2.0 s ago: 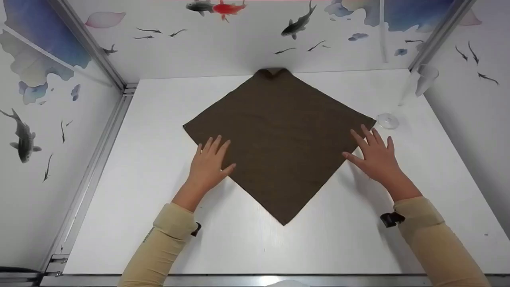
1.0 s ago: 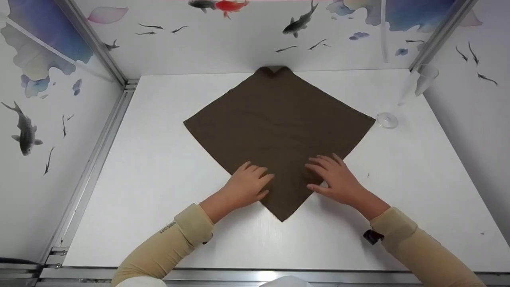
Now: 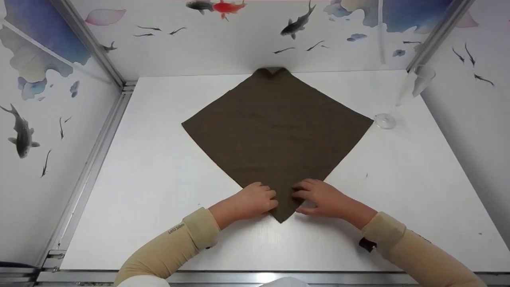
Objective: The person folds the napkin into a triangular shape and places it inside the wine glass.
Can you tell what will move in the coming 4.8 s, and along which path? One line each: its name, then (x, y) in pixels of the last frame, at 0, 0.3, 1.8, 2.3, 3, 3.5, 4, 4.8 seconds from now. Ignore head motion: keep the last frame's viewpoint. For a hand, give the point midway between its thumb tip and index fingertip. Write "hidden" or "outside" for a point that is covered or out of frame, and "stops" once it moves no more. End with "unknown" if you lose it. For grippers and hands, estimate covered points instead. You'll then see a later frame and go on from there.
left hand: (274, 209) (275, 208) (273, 196) (269, 196) (266, 182) (263, 182) (259, 180) (254, 177)
right hand: (298, 204) (300, 204) (301, 199) (301, 195) (308, 179) (309, 177) (315, 176) (319, 173)

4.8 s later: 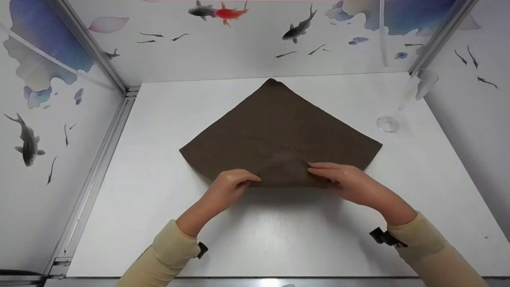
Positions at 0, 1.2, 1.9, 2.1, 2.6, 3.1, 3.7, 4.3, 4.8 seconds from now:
brown cloth napkin: (280, 142) (277, 140) (275, 141) (275, 141) (276, 139) (277, 137) (278, 135) stops
left hand: (258, 182) (254, 145) (253, 128) (253, 123) (254, 117) (256, 113) (260, 110) stops
right hand: (323, 179) (321, 148) (312, 126) (308, 120) (305, 114) (304, 111) (299, 108) (294, 106) (292, 106)

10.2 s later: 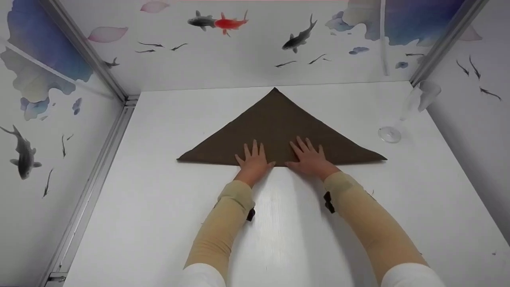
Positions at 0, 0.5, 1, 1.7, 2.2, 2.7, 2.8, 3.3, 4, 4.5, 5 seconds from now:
right hand: (293, 154) (297, 155) (308, 154) (329, 154) (342, 153) unknown

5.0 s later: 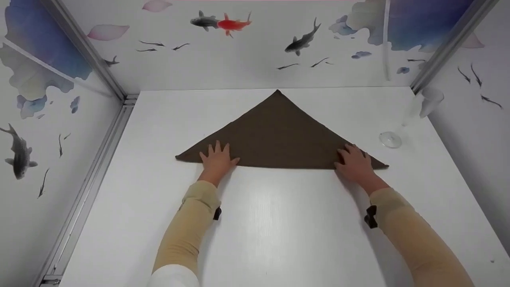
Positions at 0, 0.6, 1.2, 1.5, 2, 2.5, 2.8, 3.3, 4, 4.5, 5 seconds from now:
brown cloth napkin: (280, 140) (280, 140) (280, 140) (281, 140) (283, 135) (284, 132) (282, 131) (279, 131) (276, 132) (270, 131) (267, 131)
left hand: (237, 153) (260, 155) (272, 156) (272, 156) (270, 152) (273, 148) (272, 145) (269, 145) (262, 144) (255, 142) (250, 141)
right hand: (340, 157) (317, 158) (304, 159) (303, 160) (300, 159) (298, 158) (298, 158) (312, 166) (311, 164) (302, 166) (294, 167)

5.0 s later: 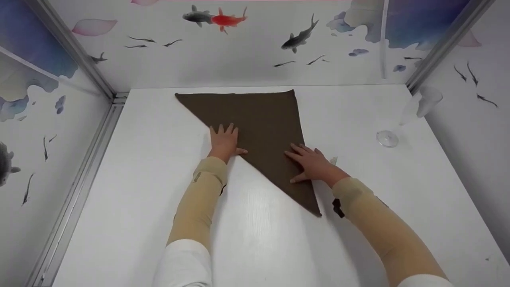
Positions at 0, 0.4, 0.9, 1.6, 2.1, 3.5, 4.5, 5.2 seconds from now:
brown cloth napkin: (264, 131) (262, 131) (261, 132) (260, 132) (257, 132) (245, 138) (239, 141) (239, 141)
left hand: (246, 141) (242, 141) (258, 149) (272, 182) (262, 186) (235, 183) (222, 177) (215, 173)
right hand: (291, 167) (286, 168) (281, 168) (276, 167) (272, 169) (286, 152) (292, 152) (294, 155)

